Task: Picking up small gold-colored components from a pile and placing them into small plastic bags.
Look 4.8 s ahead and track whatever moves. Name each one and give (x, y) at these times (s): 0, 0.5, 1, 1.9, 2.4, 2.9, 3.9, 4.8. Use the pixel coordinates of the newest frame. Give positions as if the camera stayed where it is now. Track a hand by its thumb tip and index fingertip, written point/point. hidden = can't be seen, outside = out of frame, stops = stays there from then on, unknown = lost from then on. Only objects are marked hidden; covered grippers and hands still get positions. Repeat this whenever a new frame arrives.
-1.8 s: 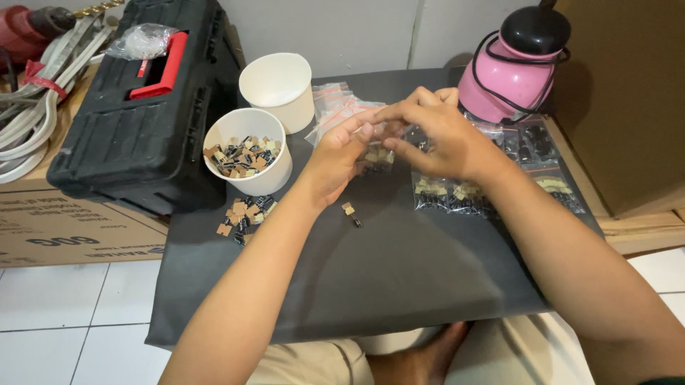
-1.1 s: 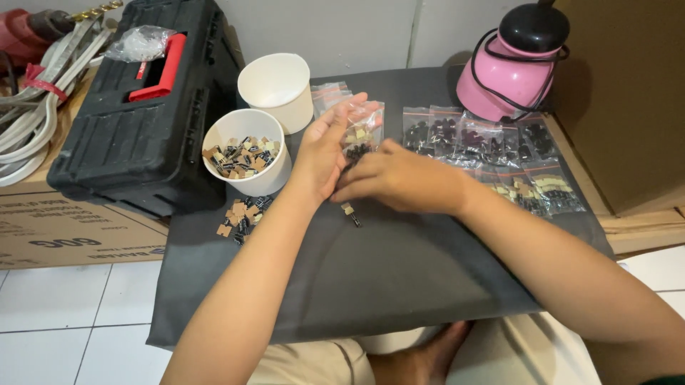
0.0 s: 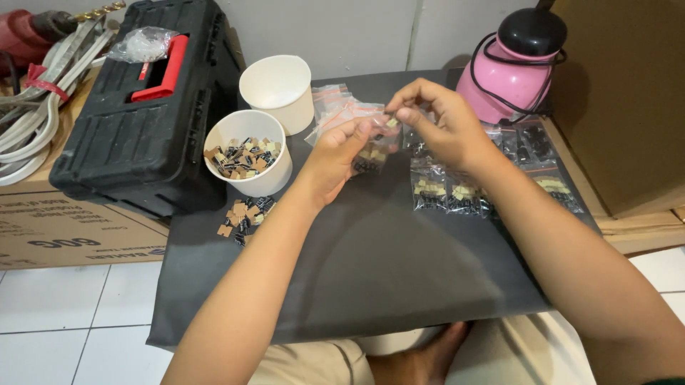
left hand: (369, 120)/(386, 118) (374, 127)/(388, 123) (366, 123)/(375, 111) (388, 159)/(389, 113) (388, 155)/(384, 112) (392, 156)/(384, 112) (366, 124)/(364, 129) (378, 135)/(373, 132)
right hand: (393, 111)/(387, 109) (388, 134)/(390, 127) (380, 148)/(381, 134) (389, 129)/(391, 128) (388, 133)/(392, 131) (386, 127)/(385, 118) (385, 127)/(391, 85) (385, 133)/(388, 98)

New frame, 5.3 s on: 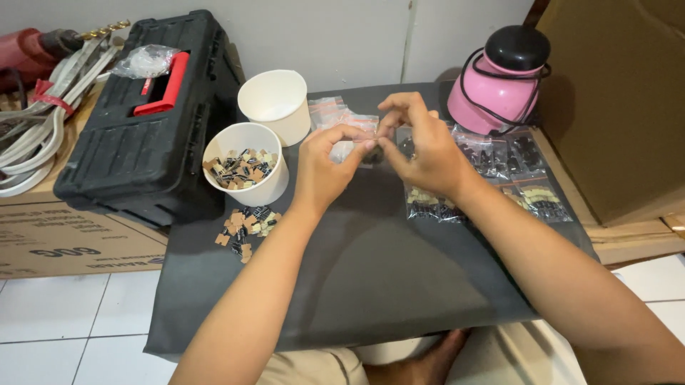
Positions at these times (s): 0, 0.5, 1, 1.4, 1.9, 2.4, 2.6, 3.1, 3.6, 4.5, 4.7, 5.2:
small zip bag of components: (370, 150) (369, 148) (373, 147) (383, 148) (458, 191) (525, 202) (523, 203) (519, 204) stops
left hand: (373, 143)/(369, 142) (362, 137)/(361, 138) (363, 135)/(361, 141) (375, 139)/(367, 114) (450, 177)/(435, 144) (514, 196)/(503, 184) (520, 197)/(514, 195) (455, 250)/(440, 216) (254, 269)/(195, 252) (245, 237)/(205, 204) (251, 244)/(204, 205) (257, 245)/(201, 209)
right hand: (383, 142)/(382, 108) (383, 137)/(388, 102) (383, 134)/(396, 106) (393, 128)/(400, 94) (521, 148)/(535, 106) (555, 199)/(545, 181) (566, 204)/(530, 173) (504, 221)/(506, 178) (291, 222)/(293, 174) (275, 195)/(258, 130) (281, 201)/(254, 145) (281, 197)/(248, 149)

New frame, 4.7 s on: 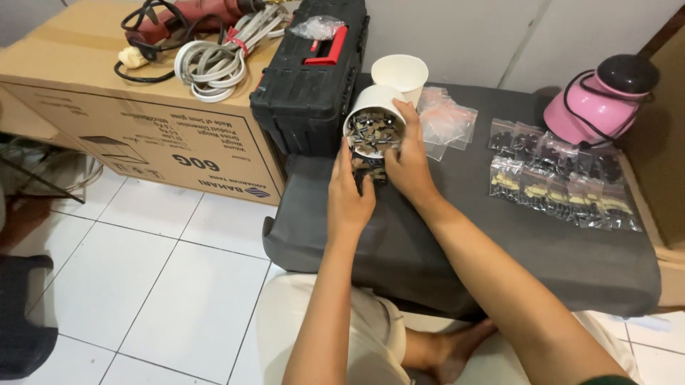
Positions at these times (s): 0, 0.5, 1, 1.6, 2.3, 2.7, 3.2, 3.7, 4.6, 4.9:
white paper cup of components: (376, 122) (372, 121) (369, 124) (373, 118) (371, 121) (380, 114) (384, 109) (378, 115) (373, 115) (373, 120)
left hand: (364, 177)/(343, 137) (369, 179)/(338, 140) (371, 180)/(339, 145) (371, 179)/(338, 143) (361, 182)/(346, 142) (358, 188)/(348, 148) (359, 189)/(348, 150) (369, 185)/(361, 142) (361, 189)/(348, 145) (355, 176)/(341, 145)
right hand: (394, 151)/(395, 100) (395, 148)/(390, 102) (397, 147)/(385, 102) (402, 145)/(393, 97) (401, 145)/(388, 101) (405, 143)/(403, 93) (407, 136)/(419, 85) (409, 124)/(410, 94) (415, 141)/(419, 109) (402, 164)/(419, 135)

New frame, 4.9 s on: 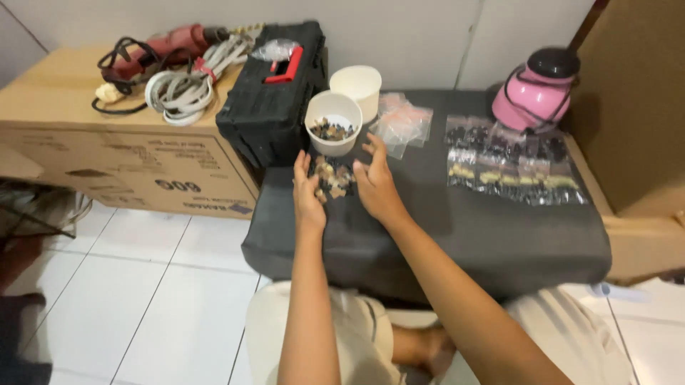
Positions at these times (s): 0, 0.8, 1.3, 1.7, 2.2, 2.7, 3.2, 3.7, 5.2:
gold-tabbed black component: hidden hidden hidden hidden hidden hidden hidden (372, 190) (379, 173)
left hand: (316, 179)/(302, 152) (340, 195)/(348, 188) (350, 195)/(347, 195) (351, 192)/(344, 195) (355, 197)/(344, 197) (356, 198)/(342, 197) (361, 197)/(340, 193) (320, 185)/(324, 178) (369, 196)/(368, 194)
right hand: (357, 163)/(370, 136) (357, 203)/(353, 175) (357, 206)/(354, 186) (357, 206)/(356, 186) (357, 210)/(367, 191) (359, 209)/(369, 190) (360, 210)/(368, 192) (378, 205)/(373, 180) (393, 182)/(383, 184)

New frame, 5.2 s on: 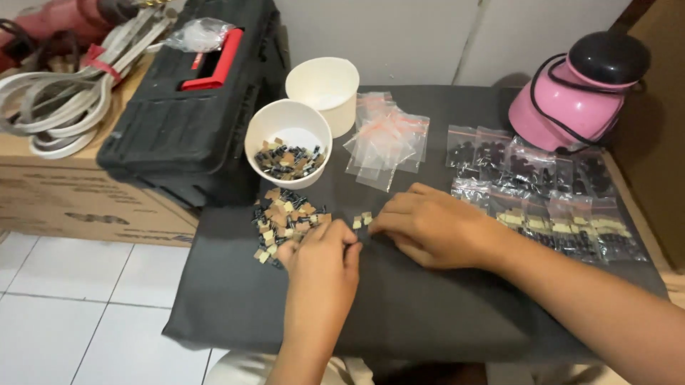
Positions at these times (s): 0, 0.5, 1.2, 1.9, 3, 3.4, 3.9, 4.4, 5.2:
gold-tabbed black component: (367, 219) (368, 225) (409, 197) (404, 196) (412, 190) stops
gold-tabbed black component: (358, 225) (363, 233) (398, 203) (396, 199) (403, 196) stops
gold-tabbed black component: hidden hidden hidden hidden (301, 219) (321, 201) (402, 241) (417, 222) (421, 211)
gold-tabbed black component: hidden hidden hidden (270, 252) (267, 257) (261, 255) (384, 251) (405, 226) hidden
left hand: (354, 250)/(351, 252) (365, 247)/(368, 241) (394, 219)/(393, 206) (391, 209)/(391, 207) (280, 267)/(258, 250) (274, 273)/(252, 248) (383, 268)/(386, 244) (404, 247)/(407, 233) (323, 252)/(300, 242)
right hand: (388, 235)/(373, 235) (381, 237)/(374, 222) (400, 219)/(403, 192) (406, 225)/(395, 190) (306, 225)/(303, 220) (324, 204)/(326, 202) (409, 256)/(406, 245) (419, 240)/(424, 223) (394, 253)/(383, 246)

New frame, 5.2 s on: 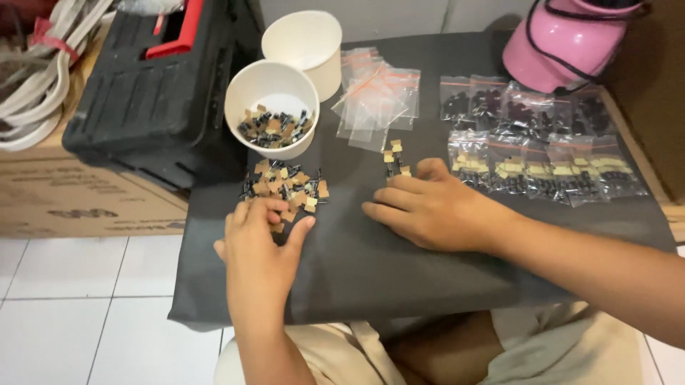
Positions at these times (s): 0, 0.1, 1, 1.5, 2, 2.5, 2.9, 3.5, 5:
gold-tabbed black component: (322, 188) (322, 188) (329, 189) (355, 186) (385, 209) (412, 192) (417, 193) (410, 192) (410, 192)
gold-tabbed black component: hidden hidden (295, 201) (364, 223) (368, 222) (400, 198) (405, 196) (396, 195) (396, 195)
gold-tabbed black component: hidden hidden hidden hidden hidden hidden hidden (274, 223) (381, 215)
left hand: (312, 222)/(287, 214) (314, 216)/(288, 214) (286, 201)/(284, 196) (355, 217)/(364, 212) (379, 241)/(372, 222) (404, 221)/(399, 210) (405, 216)/(400, 194) (270, 231)/(268, 207) (405, 220)/(384, 215)
right hand: (383, 215)/(371, 209) (386, 204)/(363, 201) (342, 182)/(343, 190) (368, 165)/(343, 174) (405, 244)/(386, 212) (424, 235)/(413, 192) (423, 235)/(417, 192) (316, 243)/(312, 203) (430, 234)/(425, 223)

